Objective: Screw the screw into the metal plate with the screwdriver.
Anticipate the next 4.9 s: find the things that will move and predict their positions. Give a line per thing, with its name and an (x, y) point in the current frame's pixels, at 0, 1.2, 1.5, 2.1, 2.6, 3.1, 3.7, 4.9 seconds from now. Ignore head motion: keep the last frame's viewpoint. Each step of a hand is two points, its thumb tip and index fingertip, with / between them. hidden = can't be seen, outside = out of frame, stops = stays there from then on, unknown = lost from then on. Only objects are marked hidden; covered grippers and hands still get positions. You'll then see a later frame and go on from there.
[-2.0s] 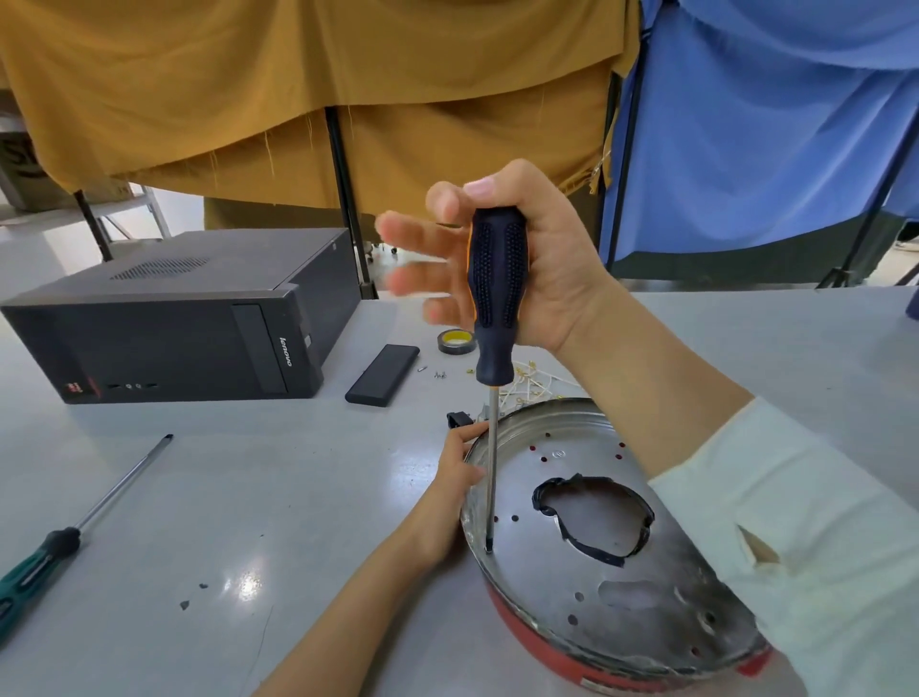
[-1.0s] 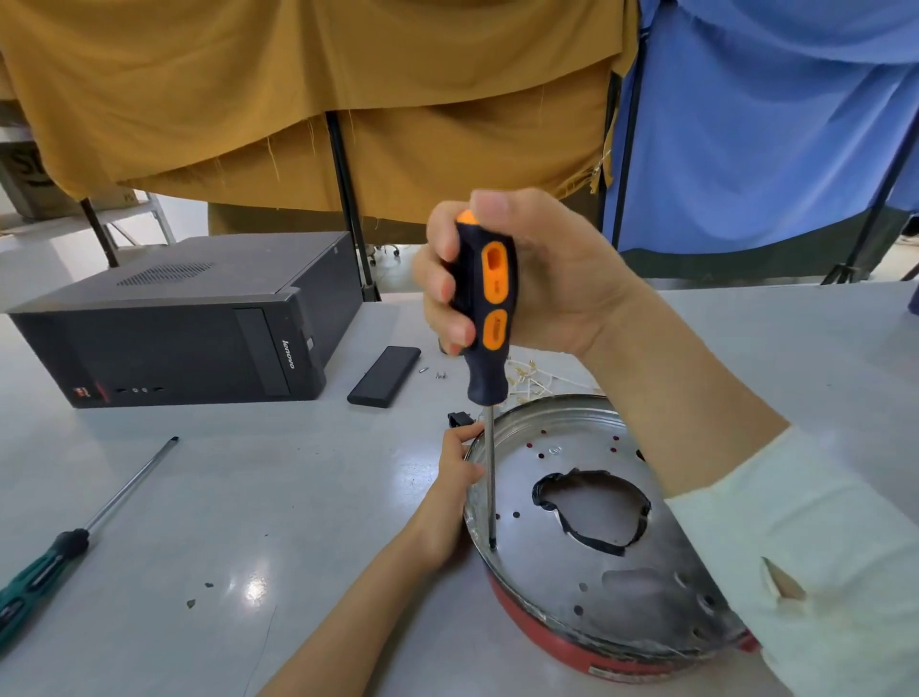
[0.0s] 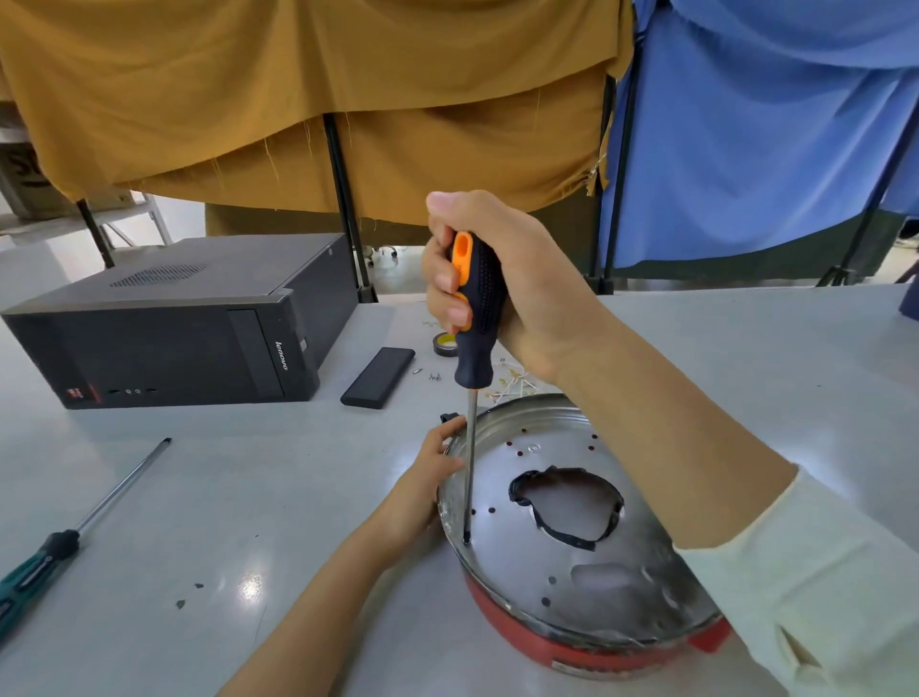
navy and orange screwdriver: (475, 338) hidden hidden hidden (451, 356) (446, 340) (458, 344) (458, 269)
round perforated metal plate: (582, 529) (572, 550) (563, 550) (585, 534) (575, 552) (572, 542) (582, 551) (581, 537)
red round appliance base: (582, 655) (580, 675) (574, 670) (587, 669) (566, 669) (568, 671) (528, 673) (589, 677)
left hand: (471, 461)/(476, 424) (456, 497)/(387, 446) (452, 497)/(393, 447) (468, 482)/(436, 439) (456, 492)/(387, 440) (468, 498)/(458, 445) (461, 512)/(457, 453) (467, 516)/(465, 450)

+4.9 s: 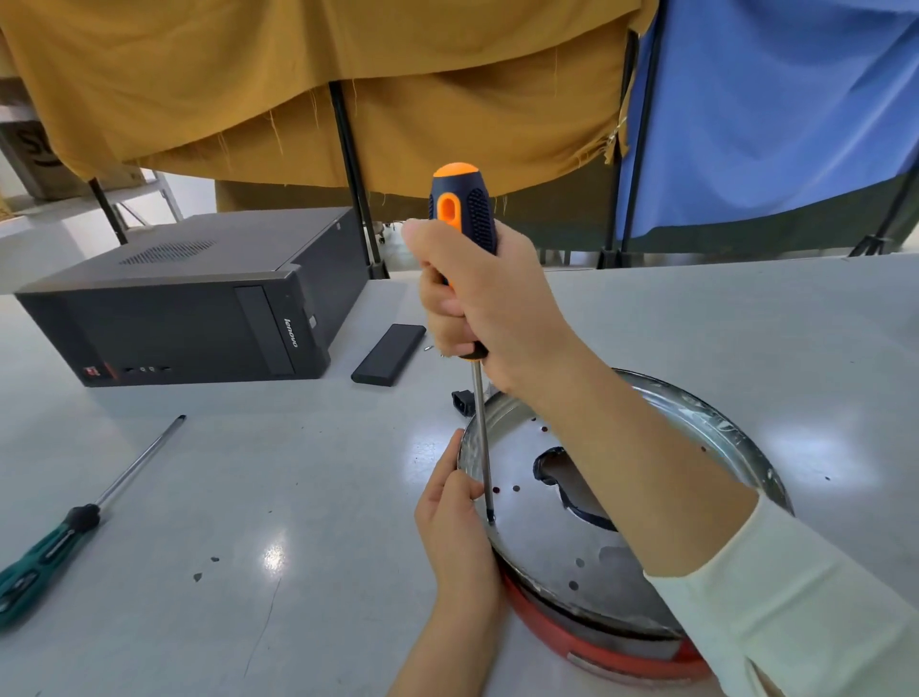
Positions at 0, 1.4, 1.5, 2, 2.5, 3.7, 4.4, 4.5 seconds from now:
navy and orange screwdriver: (467, 237) (505, 465) (502, 464) (498, 462) (501, 458) (532, 470) (526, 486) (525, 489)
round perforated metal plate: (596, 517) (568, 482) (564, 478) (564, 474) (568, 475) (557, 476) stops
red round appliance base: (603, 657) (596, 645) (591, 640) (587, 625) (590, 627) (585, 620) stops
left hand: (479, 495)/(476, 429) (529, 629)/(414, 439) (531, 623)/(411, 440) (528, 601)/(413, 441) (531, 600)/(421, 440) (533, 618)/(410, 446) (546, 595)/(397, 446) (545, 596)/(396, 449)
right hand: (403, 246)/(455, 266) (475, 512)/(531, 495) (472, 509)/(527, 499) (469, 504)/(523, 502) (473, 505)/(530, 489) (509, 539)/(556, 494) (492, 541)/(534, 521) (487, 542)/(528, 522)

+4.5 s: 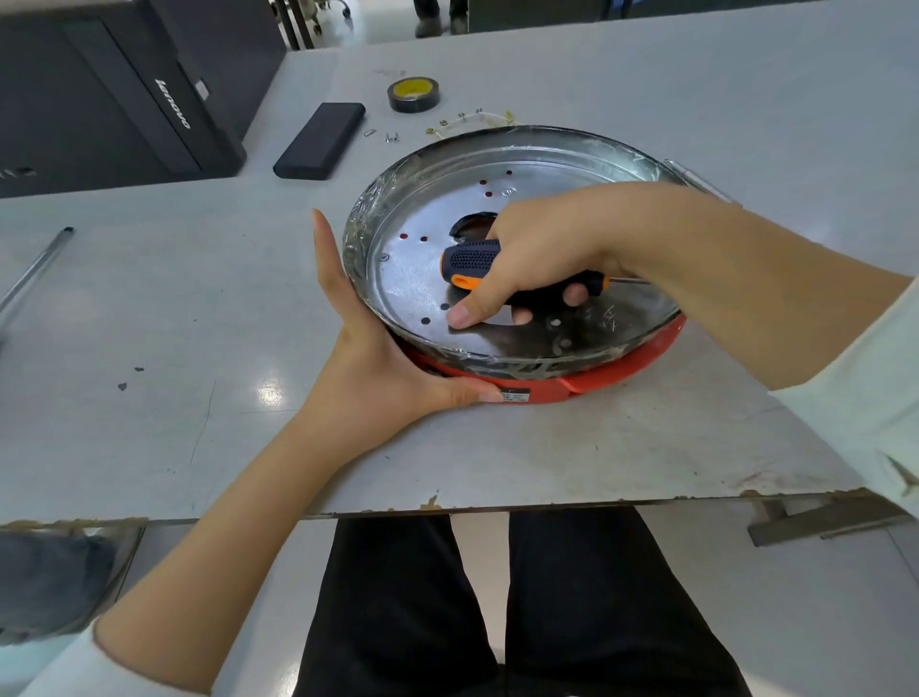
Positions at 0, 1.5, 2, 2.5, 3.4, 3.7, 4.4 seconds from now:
navy and orange screwdriver: (481, 264) hidden hidden (504, 162) (480, 180) (481, 186) (475, 53)
round perforated metal plate: (517, 250) hidden hidden (541, 252) (549, 278) (547, 279) (539, 259)
red round appliance base: (543, 388) hidden hidden (589, 389) hidden hidden (563, 392)
small silver screw: (389, 137) (389, 137) (389, 137) (389, 137) (389, 137) (387, 132) (392, 77)

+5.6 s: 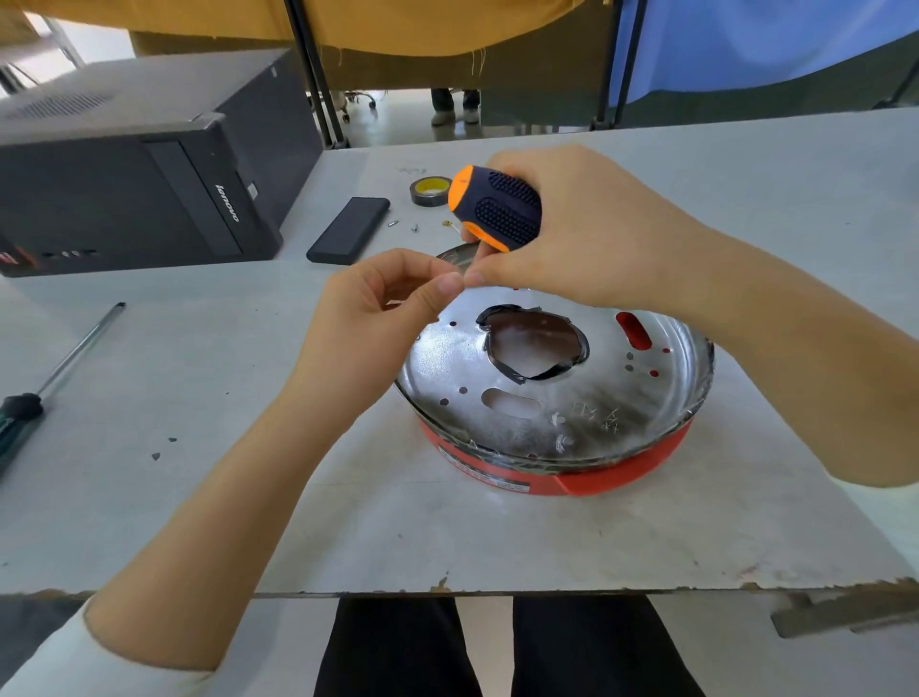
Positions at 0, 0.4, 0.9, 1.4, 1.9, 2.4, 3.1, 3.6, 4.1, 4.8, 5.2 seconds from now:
navy and orange screwdriver: (500, 208) (682, 235) (669, 289) (722, 333) hidden hidden hidden hidden hidden hidden hidden
red round appliance base: (567, 481) (567, 481) (567, 481) (567, 481) (567, 481) (570, 489) (572, 487) (577, 487) (587, 497) stops
small silver screw: (462, 279) (440, 323) (442, 320) (454, 302) (437, 293) (505, 438) (524, 410) (518, 416) (523, 445) (524, 446) (523, 453)
left hand: (455, 276)/(459, 285) (431, 323)/(439, 336) (439, 316)/(440, 326) (452, 302)/(452, 307) (440, 286)/(441, 296) (410, 340)/(387, 278) (459, 392)/(373, 272) (483, 446)/(429, 309) (483, 448)/(418, 327) (481, 452)/(424, 313) (487, 461)/(430, 321)
right hand: (455, 271)/(473, 225) (596, 204)/(623, 174) (610, 267)/(625, 278) (538, 220)/(539, 213) (441, 295)/(440, 291) (492, 433)/(496, 431) (523, 411)/(521, 418) (514, 410)/(509, 421) (509, 434)/(511, 448) (509, 436)/(504, 444) (512, 448)/(499, 448)

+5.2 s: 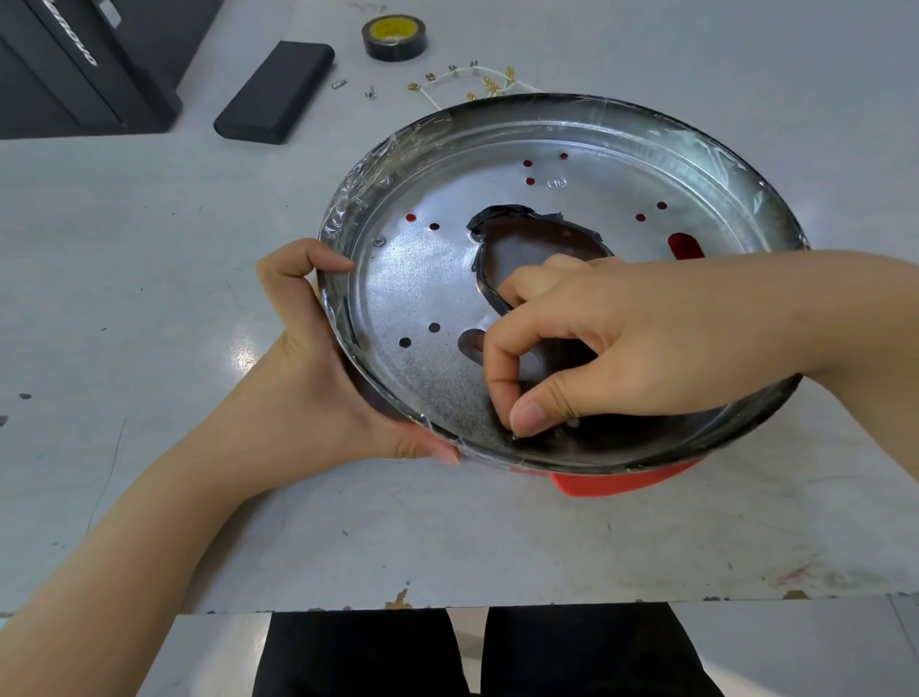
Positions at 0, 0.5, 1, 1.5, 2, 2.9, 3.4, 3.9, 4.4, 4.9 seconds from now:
navy and orange screwdriver: hidden hidden hidden hidden hidden (714, 215) outside outside outside outside
round perforated metal plate: (560, 280) (561, 281) (560, 281) (563, 279) (564, 281) (530, 284) (537, 284) (541, 290) stops
red round appliance base: (592, 483) (589, 478) (585, 476) (585, 472) (580, 468) (543, 451) (546, 453) (542, 458) stops
small silver screw: (514, 435) (502, 447) (499, 457) (483, 491) stops
left hand: (462, 446)/(375, 232) (462, 447)/(375, 247) (459, 460)/(366, 265) (462, 451)/(368, 277) (280, 363)/(364, 217) (343, 260)/(350, 169) (344, 248)/(362, 187) stops
right hand: (501, 445)/(480, 433) (483, 451)/(504, 442) (489, 459)/(474, 441) (506, 431)/(493, 423) (567, 252)/(551, 256) (678, 195)/(685, 209) outside unknown

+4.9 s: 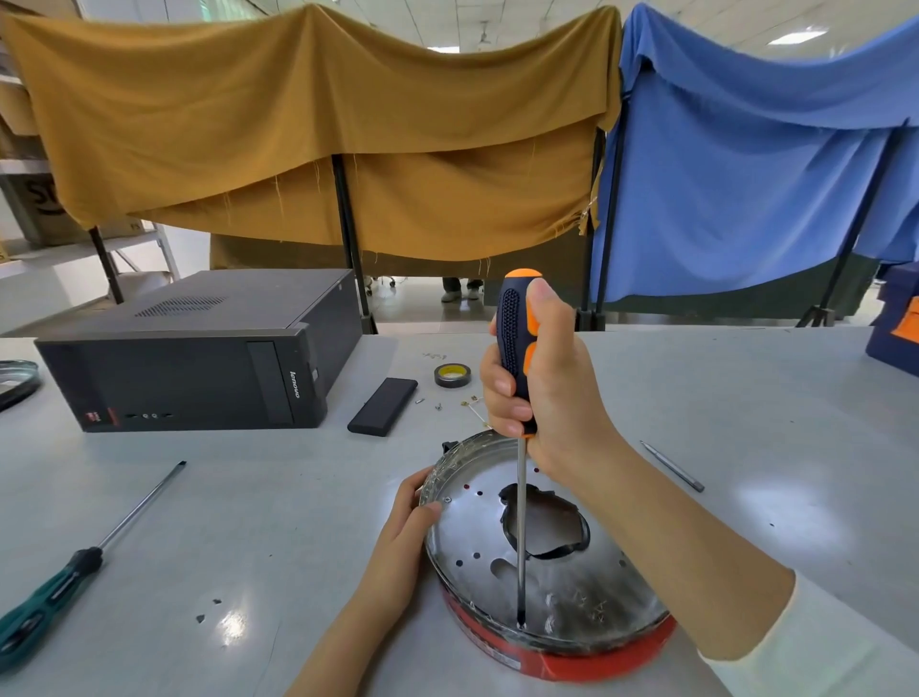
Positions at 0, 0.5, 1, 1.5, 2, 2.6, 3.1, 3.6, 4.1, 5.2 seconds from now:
navy and orange screwdriver: (518, 381) (524, 381) (525, 384) (528, 383) (529, 384) (521, 402) (532, 375) (536, 358) stops
round perforated metal plate: (549, 535) (548, 536) (549, 537) (549, 536) (548, 536) (547, 536) (547, 504) (543, 479) stops
red round appliance base: (560, 665) (558, 664) (559, 666) (559, 665) (558, 665) (556, 666) (561, 617) (554, 578) stops
left hand: (440, 505)/(449, 473) (440, 507)/(449, 472) (438, 506)/(449, 471) (438, 507)/(449, 473) (438, 507)/(449, 473) (440, 510)/(451, 473) (445, 491)/(401, 460) (449, 466)/(435, 435) (453, 465)/(448, 432) (456, 468)/(449, 433)
right hand: (531, 286)/(495, 342) (541, 286)/(495, 345) (540, 289)/(496, 347) (538, 288)/(504, 336) (541, 288)/(507, 336) (510, 303)/(499, 327) (512, 300)/(499, 309) (522, 279)/(503, 287) (510, 300)/(506, 287) (493, 304)/(510, 296)

